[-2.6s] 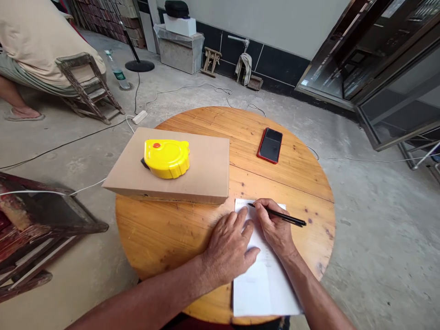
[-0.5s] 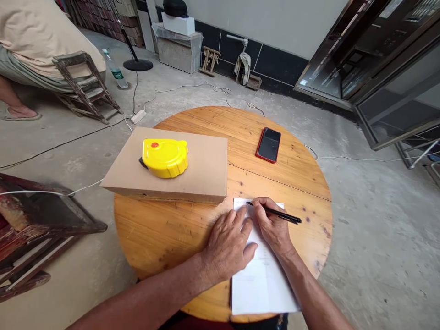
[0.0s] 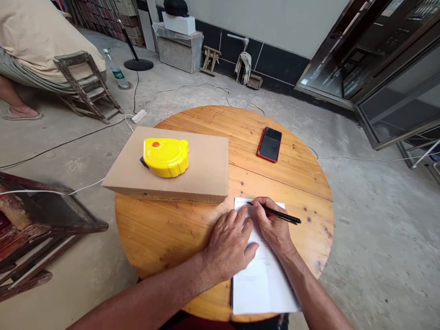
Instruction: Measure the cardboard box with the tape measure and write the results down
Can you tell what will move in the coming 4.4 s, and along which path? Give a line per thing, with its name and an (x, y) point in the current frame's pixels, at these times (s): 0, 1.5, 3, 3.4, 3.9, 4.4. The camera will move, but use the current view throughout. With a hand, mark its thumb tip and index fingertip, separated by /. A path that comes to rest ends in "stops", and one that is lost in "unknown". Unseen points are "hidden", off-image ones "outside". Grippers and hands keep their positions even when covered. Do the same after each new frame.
black pen: (274, 213) (277, 213) (279, 212) (277, 211) (278, 212) (285, 211)
right hand: (255, 203)/(252, 207) (258, 203)/(255, 208) (260, 201)/(257, 205) (259, 201)/(256, 205) (259, 202)/(256, 207) (264, 200)/(260, 205)

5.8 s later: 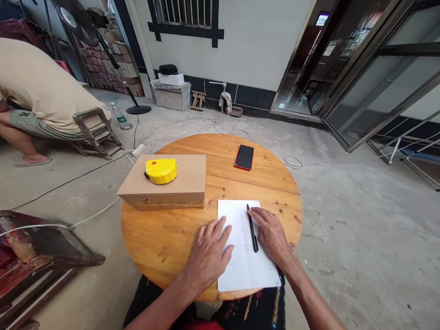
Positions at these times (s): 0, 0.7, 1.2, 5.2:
right hand: (265, 226)/(248, 213) (262, 222)/(250, 217) (268, 222)/(257, 215) unknown

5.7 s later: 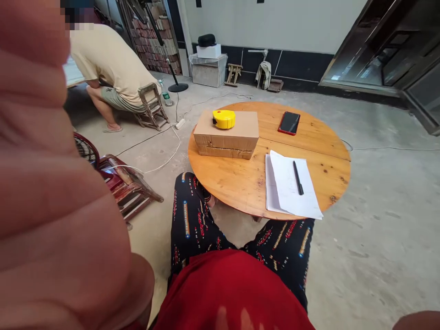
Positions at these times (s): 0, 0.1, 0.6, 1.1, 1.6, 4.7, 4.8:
yellow tape measure: (223, 119) (223, 119) (223, 119) (249, 110) (270, 126) hidden (279, 131)
brown cardboard box: (226, 134) (226, 134) (226, 134) (228, 131) (228, 140) (232, 147) (233, 148)

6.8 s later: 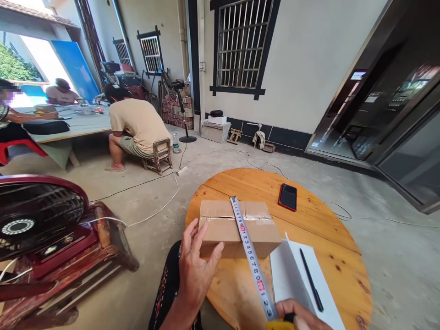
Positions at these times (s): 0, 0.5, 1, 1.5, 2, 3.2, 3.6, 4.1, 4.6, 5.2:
yellow tape measure: hidden hidden (324, 305) (280, 268) (256, 264) (259, 288) (241, 227) (233, 193) stops
brown cardboard box: (237, 228) (237, 229) (236, 220) (231, 200) (235, 201) (233, 204) stops
black pen: (311, 280) (311, 280) (311, 280) (311, 280) (311, 280) (311, 280) (311, 280) (311, 280) (313, 278) (337, 300)
white sheets of paper: (302, 280) (302, 280) (302, 280) (302, 280) (302, 280) (302, 280) (302, 280) (302, 280) (305, 290) (301, 299)
left hand: (215, 241)/(208, 223) (216, 241)/(208, 223) (217, 211)/(212, 199) (215, 199)/(206, 186) (216, 201)/(208, 187) (201, 216)/(201, 211) (208, 246)/(211, 236) (223, 279)/(229, 272) outside (292, 316)/(294, 309)

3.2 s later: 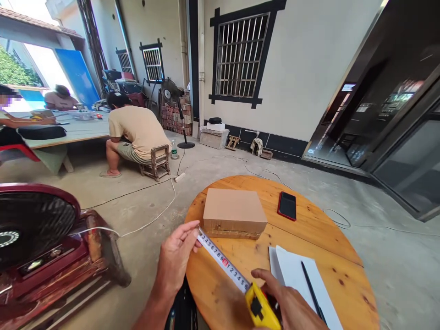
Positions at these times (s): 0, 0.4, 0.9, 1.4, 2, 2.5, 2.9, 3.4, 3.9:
yellow tape measure: (261, 309) (241, 239) (233, 203) stops
black pen: (312, 291) (312, 291) (312, 291) (327, 297) (355, 321) (348, 317) (343, 317) (348, 319) (337, 291)
white sheets of paper: (303, 284) (303, 284) (303, 284) (311, 310) (306, 320) (309, 320) (303, 317) stops
left hand: (199, 229)/(199, 223) (207, 262)/(210, 250) (222, 298)/(229, 290) outside outside (281, 295)/(284, 280) (273, 278)/(280, 277) (270, 276)/(278, 270) (269, 280)/(277, 271)
right hand: (249, 329)/(247, 281) (236, 253)/(234, 228) (250, 211)/(248, 204) (317, 293)/(314, 282) (343, 329)/outside (339, 327)/outside (335, 329)/(331, 328) outside/(335, 327) (332, 302)/(324, 300)

